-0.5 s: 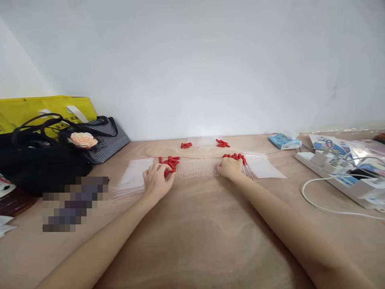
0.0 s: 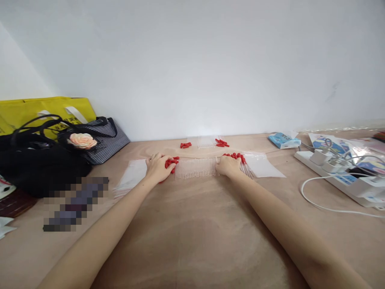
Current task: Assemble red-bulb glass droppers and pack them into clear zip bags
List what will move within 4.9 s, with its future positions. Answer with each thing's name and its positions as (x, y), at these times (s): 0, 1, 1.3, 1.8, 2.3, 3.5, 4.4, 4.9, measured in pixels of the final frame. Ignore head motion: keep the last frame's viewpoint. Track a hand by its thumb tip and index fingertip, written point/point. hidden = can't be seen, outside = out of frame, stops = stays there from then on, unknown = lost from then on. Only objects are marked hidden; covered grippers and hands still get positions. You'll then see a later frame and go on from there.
red rubber bulb: hidden (192, 192) (194, 191) (196, 189) (198, 192) (196, 191) (220, 157) (218, 158)
clear glass dropper tube: (218, 166) (214, 187) (212, 188) (209, 189) (207, 193) (205, 192) hidden hidden
left hand: (174, 164)/(173, 162) (196, 195)/(198, 189) (194, 193)/(199, 191) (196, 192)/(201, 190) (199, 195)/(201, 197) (199, 192)/(201, 191) (193, 189)/(194, 187) (165, 164)/(163, 163)
right hand: (219, 164)/(221, 166) (216, 192)/(218, 188) (214, 188)/(218, 189) (212, 189)/(216, 191) (217, 192)/(210, 195) (209, 193)/(209, 195) (221, 163)/(223, 168) (219, 165)/(221, 167)

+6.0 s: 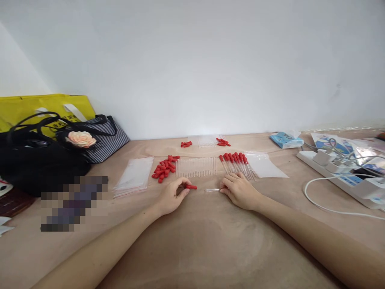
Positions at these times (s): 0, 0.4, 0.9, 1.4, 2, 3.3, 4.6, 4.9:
red rubber bulb: (191, 187) (191, 189) (196, 189) (194, 190) (197, 196) (223, 157) stops
clear glass dropper tube: (214, 189) (213, 192) (210, 188) (207, 190) (208, 196) hidden hidden (228, 168)
clear glass dropper tube: hidden hidden hidden hidden hidden hidden (213, 164) (214, 182)
left hand: (189, 190)/(192, 188) (195, 193)/(196, 186) (196, 190)/(199, 190) (198, 191)/(199, 192) (201, 198)/(203, 199) (195, 193)/(197, 179) (172, 158)/(168, 158) (171, 153)/(167, 155)
right hand: (221, 189)/(224, 191) (217, 191)/(222, 190) (215, 188)/(218, 190) (212, 193)/(214, 196) (213, 194)/(216, 199) (226, 161)/(228, 162) (216, 166)/(218, 169) (218, 186)/(221, 188)

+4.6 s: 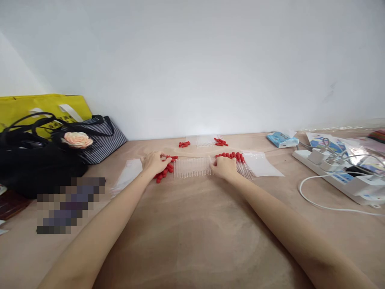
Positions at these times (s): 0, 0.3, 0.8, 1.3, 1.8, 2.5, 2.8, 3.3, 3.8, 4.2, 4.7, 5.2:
red rubber bulb: (163, 158) (162, 154) (192, 189) (195, 195) (196, 191) (197, 197) (196, 198) (197, 194) (200, 178) (225, 156) hidden hidden
clear glass dropper tube: (211, 164) (212, 182) (214, 190) (212, 192) (208, 191) (207, 197) (206, 197) (208, 193) (213, 182) hidden hidden hidden
left hand: (171, 158)/(167, 158) (169, 153)/(166, 155) (187, 187)/(186, 186) (196, 197)/(199, 194) (198, 193)/(201, 193) (202, 199)/(203, 203) (203, 200)/(203, 203) (202, 198)/(203, 197) (197, 194)/(196, 178) (195, 194)/(196, 189) stops
right hand: (214, 165)/(216, 169) (216, 185)/(219, 187) (221, 192)/(223, 192) (215, 192)/(219, 191) (211, 191)/(215, 193) (210, 196)/(212, 199) (209, 196)/(210, 201) (208, 193)/(209, 196) (217, 183)/(218, 185) (224, 161)/(225, 165) (220, 163)/(222, 164) (213, 164)/(218, 168)

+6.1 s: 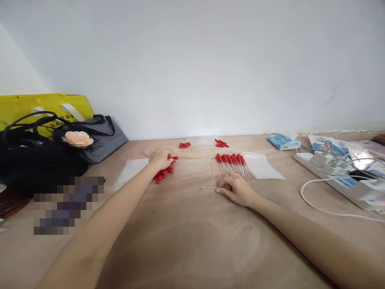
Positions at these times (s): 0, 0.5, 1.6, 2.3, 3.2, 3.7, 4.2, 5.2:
red rubber bulb: hidden (172, 156) (193, 190) (196, 187) (194, 192) (195, 195) (192, 192) (231, 159)
clear glass dropper tube: (211, 188) (210, 188) (210, 188) (208, 186) (206, 192) (204, 195) (204, 192) hidden
left hand: (174, 159)/(172, 161) (176, 156)/(176, 160) (191, 193)/(192, 188) (197, 189)/(200, 187) (199, 194)/(200, 196) (200, 196)/(200, 198) (198, 195)/(196, 195) (191, 190)/(193, 181)
right hand: (218, 190)/(222, 191) (217, 190)/(222, 191) (213, 188)/(217, 189) (212, 186)/(216, 187) (210, 192)/(213, 195) (207, 192)/(210, 197) (208, 193)/(208, 194) (229, 166)/(230, 165)

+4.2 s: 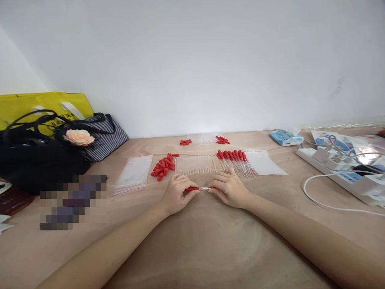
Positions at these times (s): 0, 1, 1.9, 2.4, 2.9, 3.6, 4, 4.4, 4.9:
red rubber bulb: (193, 189) (232, 155) hidden hidden hidden hidden hidden hidden hidden
red rubber bulb: hidden (175, 155) (175, 155) (175, 155) (179, 151) (189, 186) (190, 185) (192, 184) (193, 183)
clear glass dropper tube: hidden hidden (212, 164) (209, 168) (207, 190) (207, 186) (206, 188) (205, 183) (204, 183)
left hand: (199, 191)/(198, 191) (192, 186)/(194, 177) (191, 183)/(189, 181) (174, 151)/(176, 153) (180, 151)/(183, 151) (189, 190)/(189, 184) (193, 186)/(196, 187) stops
right hand: (209, 190)/(210, 190) (230, 162)/(231, 162) (217, 162)/(219, 165) (213, 171)/(216, 173) (215, 190)/(218, 190) (215, 189)/(217, 186) (210, 186)/(213, 187) (211, 182)/(209, 185) (209, 184)/(206, 185)

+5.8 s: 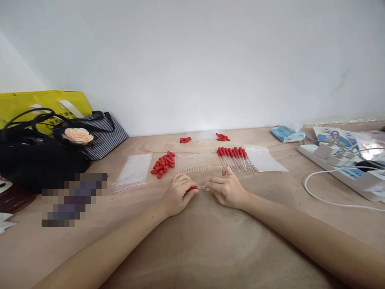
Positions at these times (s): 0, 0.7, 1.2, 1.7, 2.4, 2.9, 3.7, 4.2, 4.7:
red rubber bulb: (194, 188) (193, 190) (194, 177) (214, 152) (210, 153) stops
clear glass dropper tube: (203, 188) (202, 189) (207, 181) hidden hidden hidden (216, 164) stops
clear glass dropper tube: hidden hidden hidden hidden hidden (209, 162) (213, 179) (210, 183) (209, 183)
left hand: (198, 190)/(198, 192) (199, 191)/(199, 192) (192, 182)/(193, 172) (191, 185)/(192, 176) (175, 172)/(174, 171) (166, 168)/(162, 168) (182, 186)/(184, 183) (177, 182)/(179, 180) (190, 183)/(189, 183)
right hand: (210, 187)/(206, 190) (205, 188)/(204, 192) (211, 184)/(209, 183) (220, 159)/(220, 157) (213, 159)/(215, 162) (212, 162)/(213, 163) (220, 182)/(222, 182) (218, 184)/(221, 184) (215, 184)/(218, 184)

